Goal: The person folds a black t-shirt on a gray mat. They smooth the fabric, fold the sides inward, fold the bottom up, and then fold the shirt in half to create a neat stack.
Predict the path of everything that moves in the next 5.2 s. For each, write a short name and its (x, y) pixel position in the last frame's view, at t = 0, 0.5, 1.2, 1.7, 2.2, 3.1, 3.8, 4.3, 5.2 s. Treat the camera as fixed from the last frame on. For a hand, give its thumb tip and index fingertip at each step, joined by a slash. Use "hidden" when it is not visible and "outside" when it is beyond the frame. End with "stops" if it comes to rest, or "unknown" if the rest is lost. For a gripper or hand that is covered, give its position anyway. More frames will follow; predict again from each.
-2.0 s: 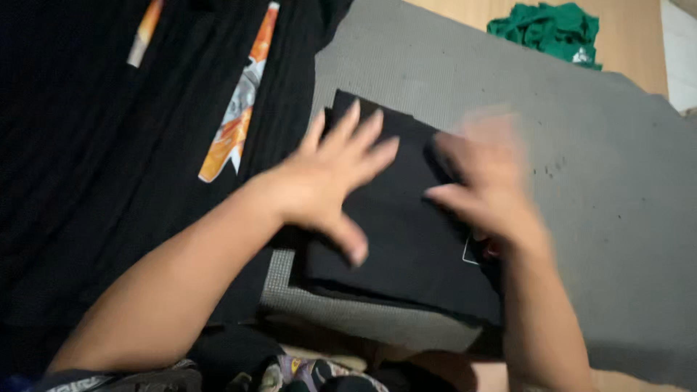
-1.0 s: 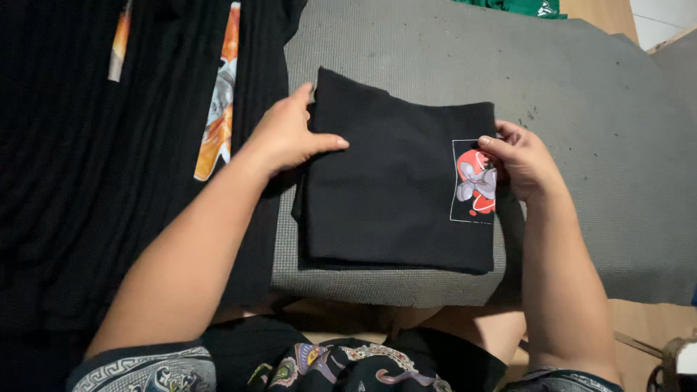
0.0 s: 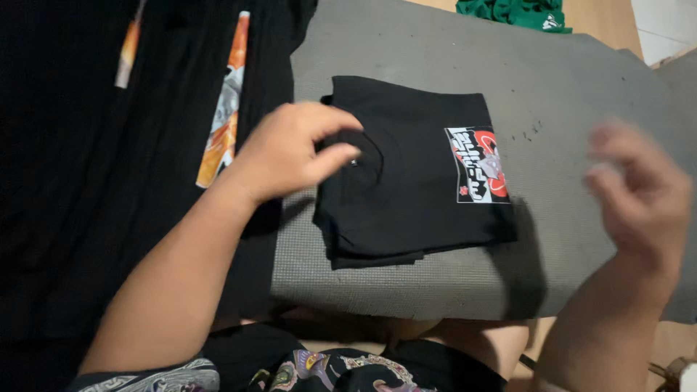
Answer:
black t-shirt with red and white cartoon print: (416, 172) (412, 173) (443, 202) (437, 212) (414, 186) (414, 188) (414, 189) (419, 188) (413, 183)
left hand: (353, 157)/(361, 136) (337, 142)/(318, 132) (361, 203)/(345, 127) (361, 221)/(337, 197) (300, 102)/(311, 100) (330, 157)/(332, 157) (335, 134)/(336, 154) (331, 161)/(328, 142) (332, 145)/(328, 149)
right hand: (593, 172)/(597, 159) (459, 124)/(457, 100) (517, 198)/(509, 179) (461, 147)/(457, 156) (487, 155)/(488, 171) (480, 146)/(480, 143) (486, 139)/(490, 148) (473, 155)/(469, 131) (487, 118)/(482, 120)

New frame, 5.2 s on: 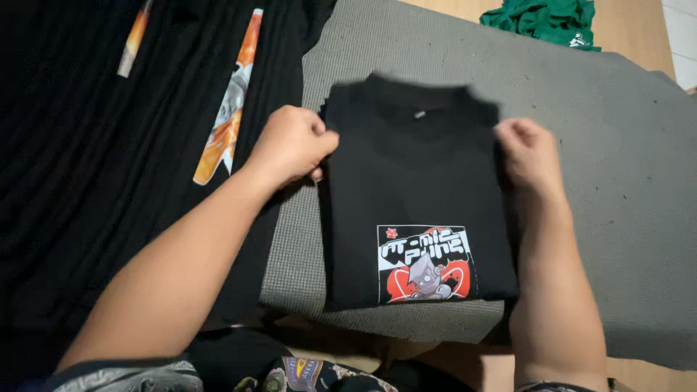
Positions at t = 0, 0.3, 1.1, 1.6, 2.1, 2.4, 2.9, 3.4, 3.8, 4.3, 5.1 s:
left hand: (335, 151)/(331, 155) (319, 103)/(325, 100) (350, 101)/(338, 100) (344, 102)/(331, 110) (426, 258)/(440, 175) (413, 239)/(424, 144) (347, 203)/(361, 96) (358, 251)/(385, 137) (421, 258)/(416, 149) (361, 301)/(347, 202) (371, 208)/(355, 156)
right hand: (502, 133)/(497, 135) (506, 124)/(493, 120) (503, 117)/(507, 120) (507, 111)/(497, 117) (508, 104)/(510, 100) (496, 118)/(504, 103) (444, 180)/(454, 122) (436, 218)/(431, 129) (417, 231)/(425, 154) (462, 296)/(486, 234) (423, 197)/(439, 149)

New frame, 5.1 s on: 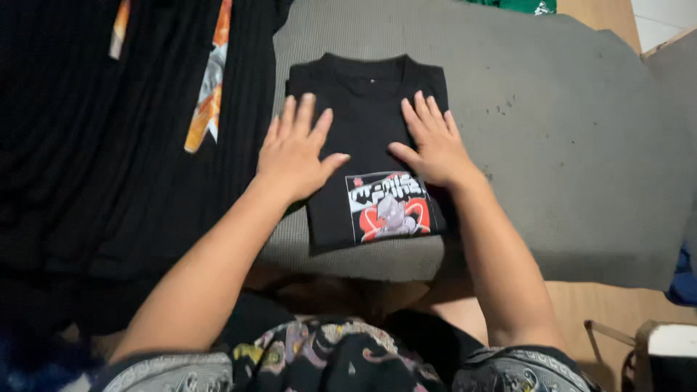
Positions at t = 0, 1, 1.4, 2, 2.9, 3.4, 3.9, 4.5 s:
black t-shirt with red and white cartoon print: (376, 150) (427, 24) (366, 137) (370, 136) (363, 140) (368, 143) (366, 140) (361, 135)
left hand: (345, 165)/(327, 119) (299, 63)/(316, 57) (303, 190)/(290, 190) (296, 142)/(288, 148) (297, 72)/(288, 69) (297, 118)/(294, 117) (291, 134)/(266, 147) (295, 210)/(281, 211)
right hand: (393, 153)/(404, 109) (573, 87)/(554, 85) (446, 193)/(453, 198) (457, 151)/(453, 156) (437, 95)/(442, 96) (439, 98)/(442, 94) (435, 111)/(445, 109) (443, 178)/(451, 184)

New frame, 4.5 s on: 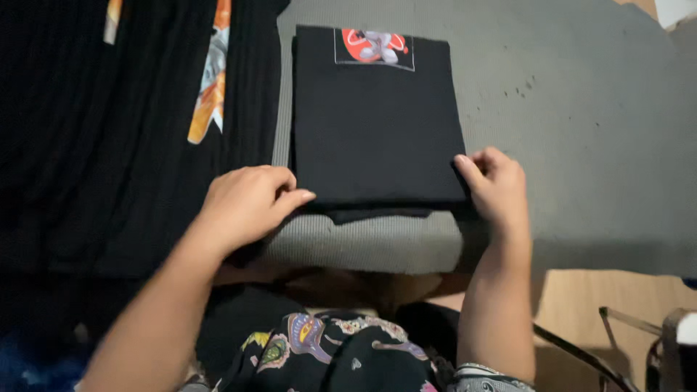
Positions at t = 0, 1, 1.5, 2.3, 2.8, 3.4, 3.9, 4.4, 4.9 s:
black t-shirt with red and white cartoon print: (377, 120) (379, 127) (378, 134) (380, 130) (380, 125) (377, 125) (377, 125) (380, 121) (463, 102)
left hand: (308, 201)/(293, 202) (299, 200)/(294, 194) (296, 211)/(293, 203) (305, 148)/(305, 151) (321, 85)/(308, 107) (369, 90)/(341, 51) (316, 235)/(325, 195) (307, 207)/(325, 189) outside
right hand: (460, 165)/(468, 172) (463, 205)/(475, 202) (465, 212)/(471, 206) (460, 163)/(474, 175) (456, 108)/(456, 132) (400, 87)/(430, 54) (457, 230)/(448, 199) (465, 208)/(448, 186) (687, 18)/outside

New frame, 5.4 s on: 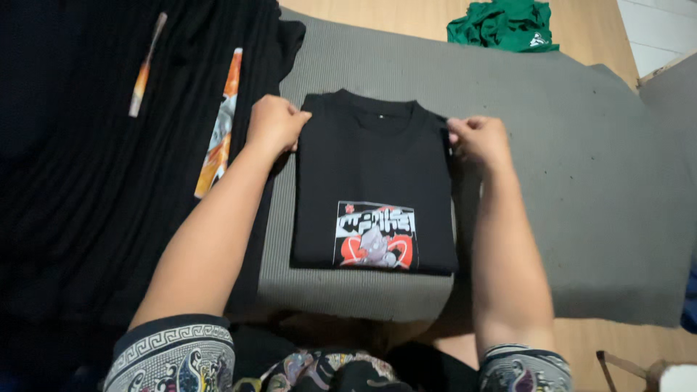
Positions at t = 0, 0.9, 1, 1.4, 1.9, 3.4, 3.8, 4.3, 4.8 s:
left hand: (310, 120)/(304, 135) (340, 137)/(320, 95) (338, 127)/(317, 88) (302, 71)/(305, 84) (285, 93)/(258, 16) (383, 140)/(386, 98) (386, 120)/(374, 65) (348, 101)/(340, 79) (303, 118)/(303, 90)
right hand: (450, 130)/(453, 135) (409, 146)/(414, 124) (410, 145)/(415, 122) (415, 147)/(416, 127) (457, 128)/(459, 125) (469, 121)/(473, 124) (427, 150)/(421, 147) (473, 109)/(462, 127) (449, 120)/(455, 113)

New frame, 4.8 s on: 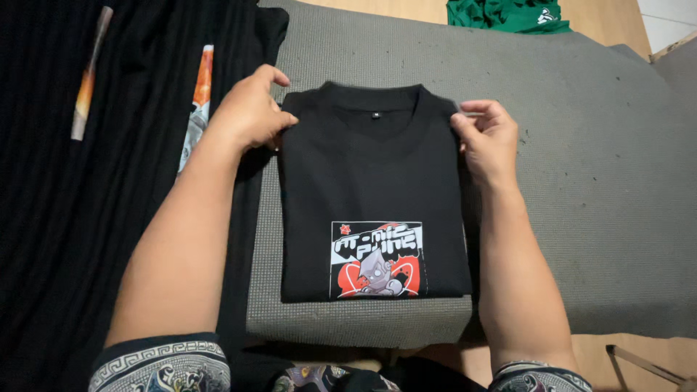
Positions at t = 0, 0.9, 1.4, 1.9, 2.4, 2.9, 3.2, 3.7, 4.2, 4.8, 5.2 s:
left hand: (289, 128)/(288, 94) (388, 275)/(376, 185) (297, 256)/(296, 241) (345, 279)/(312, 221) (378, 328)/(372, 264) (386, 347)/(385, 275) (393, 330)/(390, 277) (389, 344)/(362, 255) (380, 322)/(358, 236) (323, 119)/(317, 110) (301, 102)/(297, 105)
right hand: (456, 122)/(463, 115) (384, 242)/(391, 175) (455, 259)/(464, 252) (456, 255)/(464, 253) (379, 286)/(379, 245) (406, 302)/(398, 277) (406, 304)/(397, 279) (375, 308)/(388, 249) (391, 292)/(391, 231) (420, 130)/(417, 128) (430, 112)/(441, 118)

